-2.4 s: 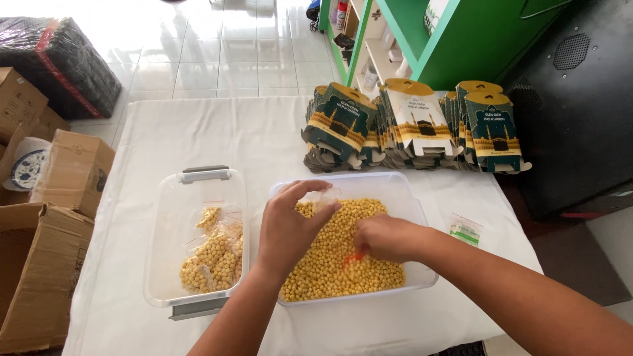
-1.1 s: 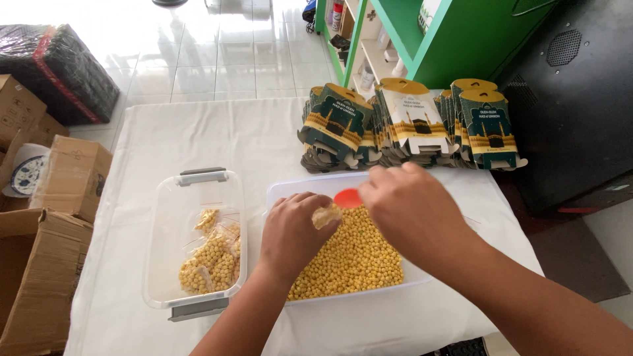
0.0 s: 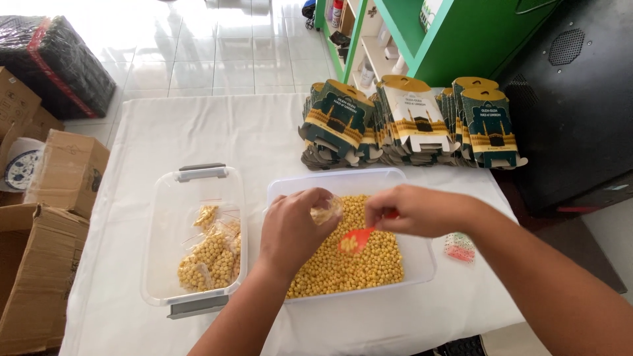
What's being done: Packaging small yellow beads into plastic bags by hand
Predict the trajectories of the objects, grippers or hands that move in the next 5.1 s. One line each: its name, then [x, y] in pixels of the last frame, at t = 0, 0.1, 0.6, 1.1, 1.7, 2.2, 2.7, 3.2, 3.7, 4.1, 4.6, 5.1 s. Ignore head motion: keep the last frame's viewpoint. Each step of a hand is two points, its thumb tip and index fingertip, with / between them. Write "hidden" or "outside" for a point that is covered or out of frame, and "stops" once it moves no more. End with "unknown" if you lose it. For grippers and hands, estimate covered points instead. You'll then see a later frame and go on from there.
red plastic spoon: [366, 233] [372, 219] [354, 202] [347, 234] [350, 246] [379, 194] [352, 191] [332, 240] [332, 247] stops
small clear zip bag: [325, 211] [326, 212] [328, 215] [325, 204] [324, 207] [327, 210] [325, 210] [326, 195] [330, 199] [334, 206] stops
left hand: [341, 219]/[329, 199] [339, 219]/[330, 200] [342, 221]/[335, 199] [337, 208]/[325, 191] [339, 211]/[330, 191] [339, 216]/[333, 194] [339, 217]/[330, 193] [341, 202]/[318, 188] [324, 189]/[325, 188] [326, 188]/[327, 189] [326, 189]/[326, 189] [332, 193]/[331, 195]
right hand: [376, 224]/[373, 233] [384, 211]/[383, 220] [372, 196]/[375, 202] [358, 219]/[357, 226] [362, 237]/[355, 244] [392, 186]/[391, 192] [372, 187]/[380, 193] [342, 236]/[338, 219] [332, 201]/[339, 197] [343, 188]/[343, 191] [345, 188]/[347, 192] [340, 194]/[342, 197]

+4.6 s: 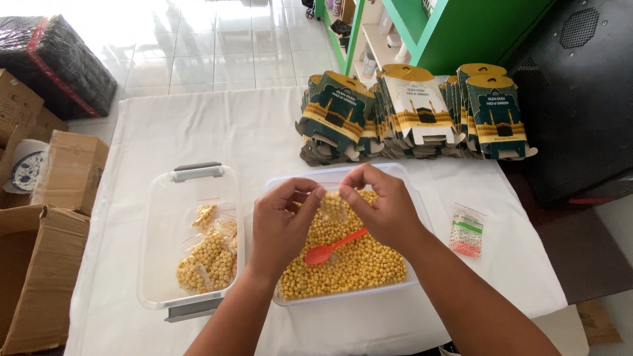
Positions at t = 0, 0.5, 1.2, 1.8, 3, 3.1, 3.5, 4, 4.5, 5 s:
small clear zip bag: [332, 206] [332, 209] [327, 208] [309, 194] [211, 216] stops
small clear zip bag: hidden hidden hidden hidden [228, 318] [223, 319] [280, 258] [323, 207] [326, 205] [327, 211]
left hand: [321, 190]/[321, 191] [327, 195]/[327, 196] [317, 194]/[318, 197] [294, 188]/[286, 185] [213, 330]/[214, 327] [208, 334]/[207, 336] [267, 264]/[274, 272] [311, 198]/[316, 201] [332, 218]/[321, 215] [324, 215]/[323, 212]
right hand: [342, 189]/[344, 192] [337, 195]/[339, 198] [340, 193]/[344, 196] [335, 191]/[337, 178] [332, 210]/[333, 205] [332, 210]/[333, 204] [331, 217]/[323, 213] [322, 206]/[327, 204] [328, 204]/[338, 214] [326, 208]/[331, 220]

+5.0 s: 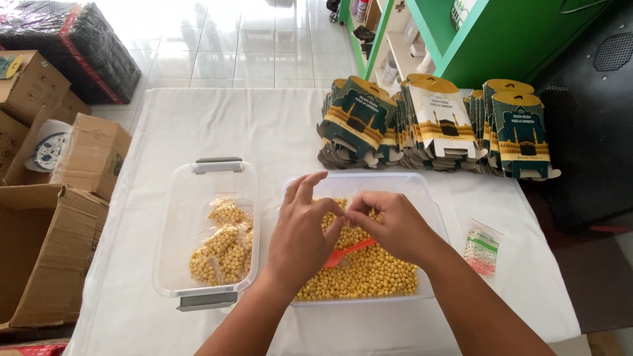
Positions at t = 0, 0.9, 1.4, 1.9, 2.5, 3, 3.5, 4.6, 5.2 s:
red plastic spoon: [347, 251] [347, 251] [347, 251] [347, 251] [347, 251] [341, 254] [345, 270] [373, 241] [380, 212]
small clear zip bag: [345, 217] [344, 212] [348, 212] [346, 211] [352, 215] [337, 211] [330, 205] [334, 219] [341, 228]
left hand: [342, 220]/[341, 217] [342, 213]/[337, 218] [343, 215]/[335, 222] [350, 220]/[341, 228] [359, 236]/[355, 212] [355, 218]/[341, 206] [349, 209]/[334, 203] [356, 224]/[338, 213] [361, 237]/[346, 220]
right hand: [345, 213]/[348, 225] [343, 211]/[351, 223] [349, 212]/[361, 225] [350, 213]/[352, 217] [350, 219]/[364, 224] [358, 246]/[357, 243] [361, 264]/[362, 263] [376, 244]/[381, 249] [382, 210]/[393, 217]

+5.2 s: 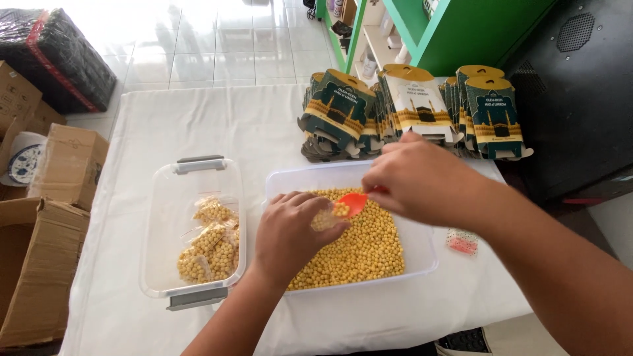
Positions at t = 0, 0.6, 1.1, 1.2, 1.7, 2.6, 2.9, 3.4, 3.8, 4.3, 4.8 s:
red plastic spoon: [362, 198] [351, 190] [329, 240] [335, 252] [368, 220] [356, 210] [351, 256] [368, 216] [363, 189] [335, 185] [345, 229]
small clear zip bag: [325, 217] [320, 213] [317, 208] [319, 209] [323, 215] [319, 211] [321, 209] [321, 215] [322, 215] [320, 210] [317, 201]
left hand: [345, 223]/[330, 208] [337, 216]/[324, 198] [337, 212]/[328, 197] [338, 213]/[326, 198] [336, 220]/[324, 207] [336, 215]/[323, 195] [336, 215]/[324, 196] [336, 217]/[325, 201] [335, 219]/[326, 202] [328, 213]/[323, 199] [332, 204]/[316, 198]
right hand: [362, 194]/[374, 201] [375, 190]/[385, 202] [336, 222]/[346, 234] [346, 242]/[349, 247] [375, 213]/[367, 219] [373, 200]/[373, 208] [363, 247]/[359, 252] [375, 209]/[370, 215] [371, 182]/[375, 189] [349, 182]/[368, 199] [355, 219]/[356, 225]

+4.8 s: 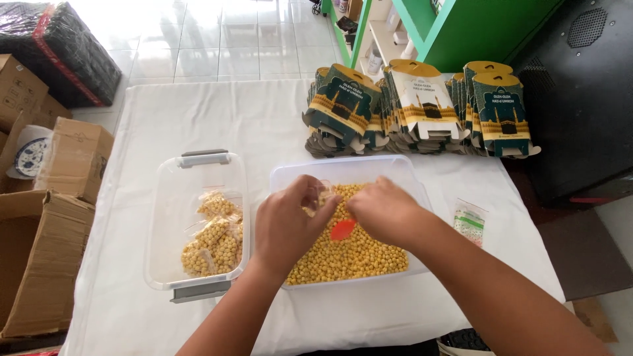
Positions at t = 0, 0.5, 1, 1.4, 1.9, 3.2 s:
red plastic spoon: [349, 225] [340, 238] stops
small clear zip bag: [321, 197] [327, 194] [330, 201] [331, 201] [330, 200] [210, 223]
left hand: [336, 200]/[320, 193] [318, 182]/[317, 193] [328, 188]/[326, 189] [328, 188]/[327, 187] [327, 193]/[329, 194] [196, 231]/[197, 199]
right hand: [359, 216]/[360, 221] [330, 197]/[332, 194] [332, 187]/[335, 191] [332, 191]/[336, 190] [331, 193]/[335, 195] [325, 205]/[338, 204]

